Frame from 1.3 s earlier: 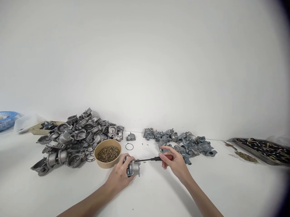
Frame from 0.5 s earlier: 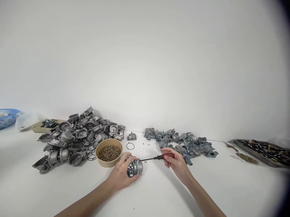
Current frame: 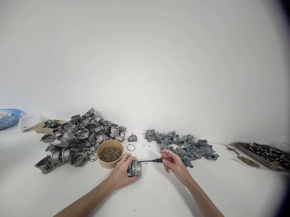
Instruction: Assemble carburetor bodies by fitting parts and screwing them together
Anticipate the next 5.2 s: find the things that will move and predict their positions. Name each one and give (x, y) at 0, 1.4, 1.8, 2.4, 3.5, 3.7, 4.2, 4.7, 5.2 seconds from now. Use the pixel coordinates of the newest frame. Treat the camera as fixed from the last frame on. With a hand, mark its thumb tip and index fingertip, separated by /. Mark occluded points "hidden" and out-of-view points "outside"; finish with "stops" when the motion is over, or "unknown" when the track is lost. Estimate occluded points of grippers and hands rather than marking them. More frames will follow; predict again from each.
grey metal carburetor body: (135, 169) (135, 171) (135, 170) (134, 169) (133, 168) (133, 168) (131, 165) (132, 166) (130, 163)
red-handled screwdriver: (158, 160) (158, 161) (158, 163) (157, 163) (156, 163) (156, 163) (155, 165) (156, 168) (155, 164)
left hand: (135, 178)/(137, 163) (135, 179)/(137, 165) (135, 178)/(136, 164) (135, 177)/(136, 163) (133, 176)/(133, 162) (134, 177)/(134, 162) (130, 171)/(133, 159) (128, 172)/(135, 162) (130, 170)/(133, 157)
right hand: (163, 158)/(161, 153) (163, 157)/(162, 161) (163, 160)/(165, 164) (163, 163)/(164, 165) (160, 160)/(160, 166) (159, 164)/(160, 166) (158, 164)/(160, 172) (159, 166)/(163, 176) (158, 167)/(157, 166)

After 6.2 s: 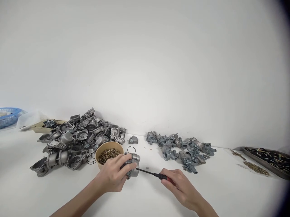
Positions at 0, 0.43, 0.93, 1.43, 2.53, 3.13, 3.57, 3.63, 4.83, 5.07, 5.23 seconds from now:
grey metal carburetor body: (132, 166) (128, 160) (132, 162) (134, 168) hidden (224, 164) stops
red-handled screwdriver: (157, 175) (163, 163) (156, 162) (158, 166) stops
left hand: (124, 172)/(135, 165) (128, 166)/(130, 155) (130, 162)/(129, 154) (136, 173)/(135, 161) (130, 187)/(142, 181) (131, 188)/(143, 178) (143, 165)/(143, 165) (143, 162)/(143, 163) (141, 166)/(143, 168) stops
right hand: (162, 177)/(168, 186) (164, 167)/(165, 173) (159, 164)/(158, 162) (141, 170)/(142, 154) unknown

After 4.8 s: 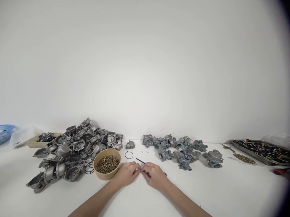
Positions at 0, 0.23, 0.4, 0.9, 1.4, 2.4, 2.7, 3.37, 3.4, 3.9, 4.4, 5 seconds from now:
right hand: (145, 171)/(142, 174) (144, 170)/(141, 172) (144, 171)/(141, 172) (144, 171)/(141, 174) (144, 172)/(141, 175) (144, 171)/(141, 174) (145, 170)/(140, 174) (143, 166)/(141, 170) stops

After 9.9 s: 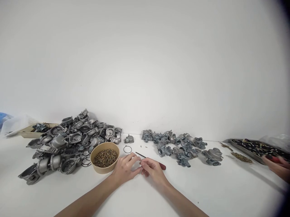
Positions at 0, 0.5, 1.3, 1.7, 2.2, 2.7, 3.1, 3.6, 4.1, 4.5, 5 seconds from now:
left hand: (141, 165)/(140, 161) (139, 163)/(139, 161) (140, 164)/(143, 162) (140, 164)/(142, 163) (138, 164)/(139, 167) (139, 165)/(140, 167) (139, 165)/(140, 167) (140, 166)/(139, 170) (140, 165)/(137, 169) (140, 165)/(137, 169) (140, 164)/(140, 167)
right hand: (142, 160)/(140, 165) (141, 161)/(140, 165) (142, 164)/(141, 165) (142, 164)/(142, 165) (142, 166)/(143, 166) (144, 168)/(143, 167) (144, 167)/(143, 167) (143, 167)/(143, 168) (141, 164)/(143, 167) stops

